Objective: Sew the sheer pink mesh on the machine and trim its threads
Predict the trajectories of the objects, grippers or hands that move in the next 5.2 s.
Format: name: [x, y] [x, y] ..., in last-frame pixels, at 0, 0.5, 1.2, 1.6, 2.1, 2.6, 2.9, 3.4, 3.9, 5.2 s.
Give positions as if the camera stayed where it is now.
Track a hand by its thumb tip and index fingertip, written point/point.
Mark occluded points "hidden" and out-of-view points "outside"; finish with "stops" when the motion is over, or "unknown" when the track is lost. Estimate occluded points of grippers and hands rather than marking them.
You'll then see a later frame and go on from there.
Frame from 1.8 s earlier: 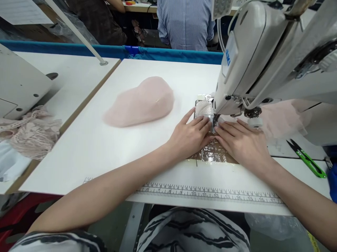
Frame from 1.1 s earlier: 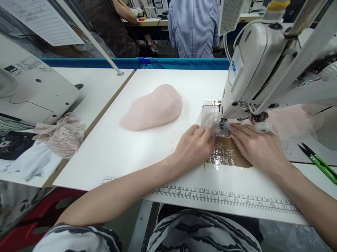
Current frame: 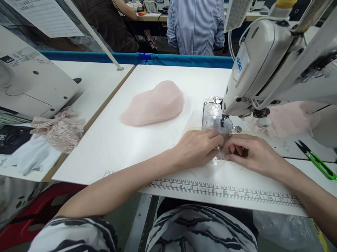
sheer pink mesh piece: [219, 143] [221, 146] [222, 146] [211, 151] [216, 158] [213, 152] [216, 152] [215, 152] [216, 150] [218, 157]
left hand: [216, 147]/[216, 147] [215, 151]/[216, 149] [218, 151]/[216, 147] [206, 136]/[197, 139] [214, 151]/[209, 152] [205, 135]/[216, 126] [229, 146]/[218, 139] [224, 143]/[212, 145] [221, 143]/[228, 138] [219, 145]/[222, 146]
right hand: [228, 153]/[226, 154] [231, 158]/[233, 163] [237, 157]/[236, 157] [226, 160]/[217, 161] [228, 149]/[229, 145] [225, 152]/[225, 155] [225, 147]/[227, 146] [229, 143]/[227, 144] [232, 142]/[228, 144] [232, 148]/[229, 148]

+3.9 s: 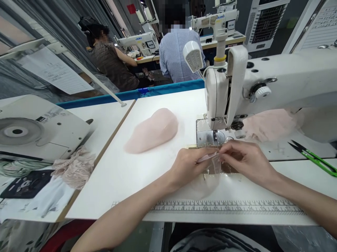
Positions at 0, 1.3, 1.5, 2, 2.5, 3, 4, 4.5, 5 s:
sheer pink mesh piece: [210, 165] [212, 172] [211, 171] [210, 169] [211, 159] [217, 157] [219, 152] stops
left hand: [213, 157]/[219, 152] [212, 159]/[214, 160] [214, 164]/[216, 163] [211, 160]/[207, 154] [211, 168]/[216, 163] [216, 163]/[221, 153] [215, 156]/[220, 147] [216, 155]/[220, 146] [215, 153]/[218, 146]
right hand: [222, 155]/[219, 158] [224, 161]/[219, 162] [227, 167]/[220, 170] [217, 155]/[218, 160] [216, 151]/[217, 155] [229, 145]/[225, 140] [231, 149]/[223, 141] [231, 148]/[223, 141] [232, 146]/[223, 140]

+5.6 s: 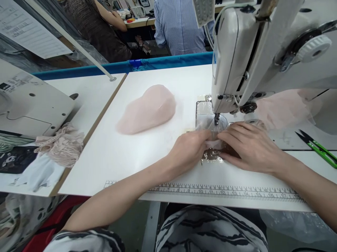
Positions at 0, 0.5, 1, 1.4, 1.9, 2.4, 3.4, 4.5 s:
sheer pink mesh piece: [213, 139] [217, 133] [218, 132] [217, 131] [214, 135] [215, 135] [216, 133] [216, 128]
left hand: [201, 140]/[207, 148] [223, 139]/[213, 147] [206, 138]/[219, 132] [205, 138]/[203, 144] [215, 152]/[222, 147] [213, 150]/[220, 141] [210, 146]/[219, 136] [208, 144]/[215, 134]
right hand: [224, 149]/[220, 139] [229, 137]/[223, 135] [233, 135]/[224, 135] [232, 129]/[225, 130] [232, 140]/[226, 146] [230, 141]/[224, 147] [231, 137]/[223, 142] [226, 135]/[221, 133]

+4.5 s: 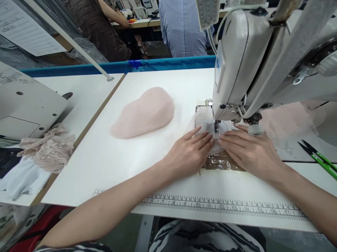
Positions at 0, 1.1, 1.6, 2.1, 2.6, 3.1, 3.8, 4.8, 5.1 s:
sheer pink mesh piece: [216, 136] [214, 133] [214, 142] [212, 143] [216, 141] [218, 141] [218, 141] [216, 138] [216, 139]
left hand: [208, 152]/[215, 142] [208, 145]/[215, 134] [211, 145]/[206, 139] [205, 139]/[215, 135] [207, 143]/[218, 137] [206, 146]/[217, 139] [205, 145]/[219, 136] [213, 144]/[217, 140] [209, 147]/[215, 137]
right hand: [227, 144]/[221, 141] [230, 137]/[220, 135] [232, 143]/[218, 143] [220, 153]/[217, 150] [224, 142]/[223, 128] [223, 140]/[217, 128] [225, 142]/[222, 130] [226, 147]/[218, 143] [229, 149]/[218, 150]

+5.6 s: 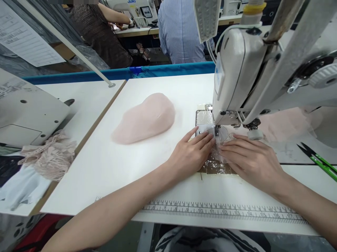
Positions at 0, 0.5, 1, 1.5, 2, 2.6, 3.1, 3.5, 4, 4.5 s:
sheer pink mesh piece: [217, 143] [217, 141] [216, 139] [217, 138] [217, 135] [216, 134] [221, 173] [221, 195] [219, 239] [133, 182]
left hand: [209, 150]/[216, 141] [212, 148]/[216, 139] [214, 153]/[217, 142] [216, 151]/[217, 140] [217, 150]/[216, 132] [217, 150]/[214, 128] [215, 166]/[212, 165] [237, 229]/[207, 232] [215, 199]/[223, 167] [114, 161]/[133, 167]
right hand: [231, 153]/[220, 154] [229, 150]/[220, 149] [228, 151]/[219, 149] [224, 151]/[220, 145] [224, 149]/[221, 142] [226, 145]/[221, 137] [227, 176]/[220, 171] [223, 173]/[217, 172] [228, 202]/[205, 192] [169, 169]/[159, 153]

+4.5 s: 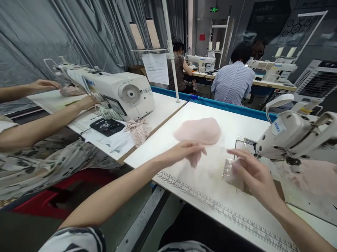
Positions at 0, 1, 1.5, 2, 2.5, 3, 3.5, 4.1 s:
sheer pink mesh piece: [212, 161] [204, 131] [202, 130] hidden hidden hidden hidden hidden
sheer pink mesh piece: hidden hidden hidden [300, 167] [308, 171] [322, 183] [324, 183] [328, 187]
left hand: [207, 145]/[206, 154] [202, 121]/[201, 118] [202, 110]/[201, 111] [288, 197]/[287, 194] [314, 194]/[314, 175] [327, 204]/[319, 181] [310, 175]/[321, 172] outside/[336, 206]
right hand: [237, 162]/[229, 152] [221, 128]/[220, 123] [260, 176]/[247, 172] [312, 160]/[308, 162] [317, 154]/[316, 158] outside/[324, 190] outside/[329, 181] [336, 190]/[332, 169]

